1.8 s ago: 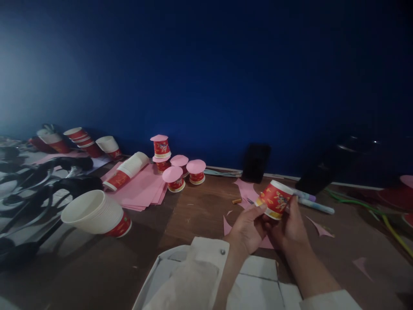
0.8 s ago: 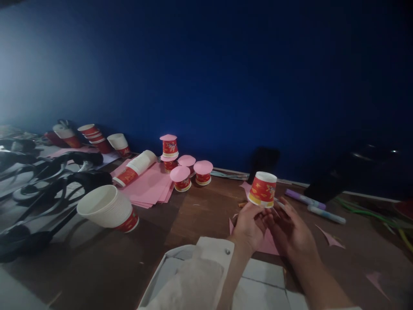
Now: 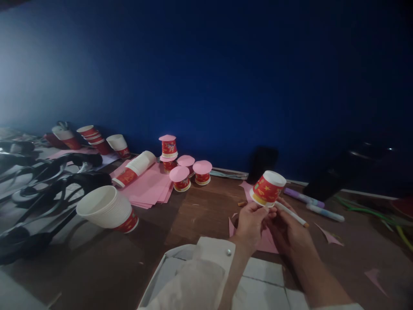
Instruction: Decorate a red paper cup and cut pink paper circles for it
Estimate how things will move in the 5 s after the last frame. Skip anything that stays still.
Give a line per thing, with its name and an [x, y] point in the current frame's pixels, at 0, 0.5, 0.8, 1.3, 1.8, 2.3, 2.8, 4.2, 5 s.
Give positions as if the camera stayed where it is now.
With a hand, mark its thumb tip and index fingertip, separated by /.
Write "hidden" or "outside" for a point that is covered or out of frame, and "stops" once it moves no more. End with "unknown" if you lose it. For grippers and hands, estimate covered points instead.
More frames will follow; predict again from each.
white marker with orange end: [292, 214] [294, 215] [296, 216] [296, 228] stops
left hand: [276, 205]/[271, 205] [276, 207]/[272, 205] [274, 205]/[269, 204] [264, 201]/[260, 205] [265, 200]/[261, 203] [266, 199]/[262, 203] stops
right hand: [272, 208]/[276, 197] [273, 206]/[279, 197] [276, 205]/[281, 197] [282, 216]/[278, 206] [277, 215]/[276, 210] stops

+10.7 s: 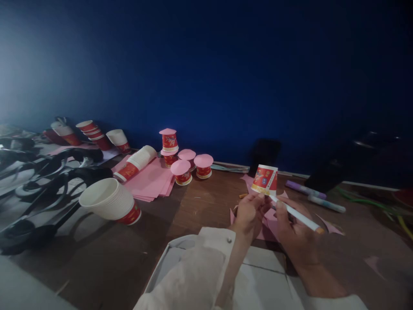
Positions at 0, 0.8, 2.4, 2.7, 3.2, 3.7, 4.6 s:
red paper cup with yellow rim: [265, 180] [268, 181] [261, 181] [260, 177] [260, 187] [281, 216] [275, 206]
white marker with orange end: [298, 214] [295, 214] [344, 214] [307, 225] [319, 225] [317, 222] [310, 218]
left hand: [267, 191]/[265, 194] [272, 193]/[269, 196] [266, 192]/[261, 195] [262, 188]/[259, 191] [250, 193]/[249, 195] [259, 213]/[253, 207] [241, 199]/[246, 200]
right hand: [278, 203]/[275, 199] [278, 204]/[275, 197] [329, 200]/[322, 192] [296, 218]/[292, 208] [309, 213]/[307, 201] [310, 212]/[303, 201] [303, 211]/[300, 195]

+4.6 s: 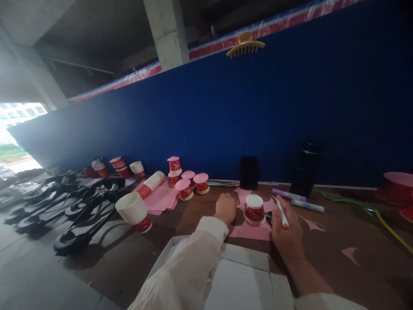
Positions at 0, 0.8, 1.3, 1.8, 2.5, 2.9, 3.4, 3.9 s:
white marker with orange end: [282, 214] [270, 229] [268, 229] [267, 221] [267, 219] [268, 217] [269, 216] [218, 194]
left hand: [234, 207]/[236, 208] [243, 217]/[248, 214] [244, 217]/[249, 217] [243, 217]/[249, 218] [241, 218]/[248, 220] [244, 219]/[251, 220] [247, 218]/[250, 219] [215, 205]/[215, 201]
right hand: [274, 207]/[274, 197] [260, 219]/[258, 222] [258, 220]/[256, 222] [255, 215]/[256, 219] [255, 213]/[256, 225] [255, 212]/[258, 227] [252, 211]/[255, 226] [268, 213]/[274, 208]

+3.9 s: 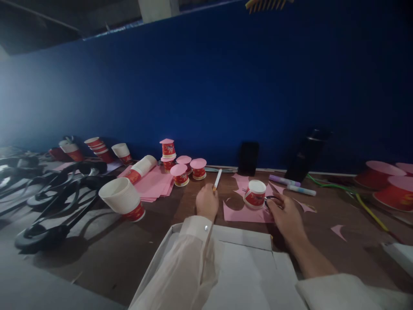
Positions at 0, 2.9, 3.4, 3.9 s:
white and light blue marker: [301, 190] [257, 214] [253, 213] [252, 214]
black-handled scissors: [270, 199] [314, 212] stops
left hand: [214, 191]/[213, 186] [259, 209]/[255, 213] [258, 207]/[253, 215] [256, 205]/[251, 214]

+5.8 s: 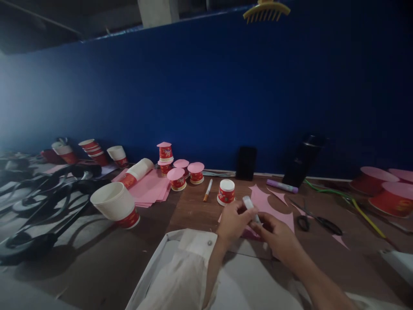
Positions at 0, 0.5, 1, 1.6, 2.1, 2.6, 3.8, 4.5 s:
white and light blue marker: [255, 217] [263, 209] [300, 204] [282, 207] [261, 201] [277, 183] [278, 207] [278, 207]
pink paper sheet with cutouts: [269, 213] [269, 213] [270, 224] [264, 223] [254, 219] [258, 217] [257, 213] [256, 213]
left hand: [256, 208]/[255, 210] [257, 208]/[250, 206] [252, 216]/[249, 222] [238, 212]/[238, 206] [248, 230]/[244, 229] [251, 232]/[241, 226] [239, 220]/[241, 223] [242, 219]/[243, 220]
right hand: [250, 220]/[248, 219] [264, 207]/[261, 210] [292, 194]/[302, 213] [276, 205]/[276, 198] [256, 201]/[255, 194] [271, 182]/[271, 179] [275, 201]/[276, 202] [274, 202]/[275, 202]

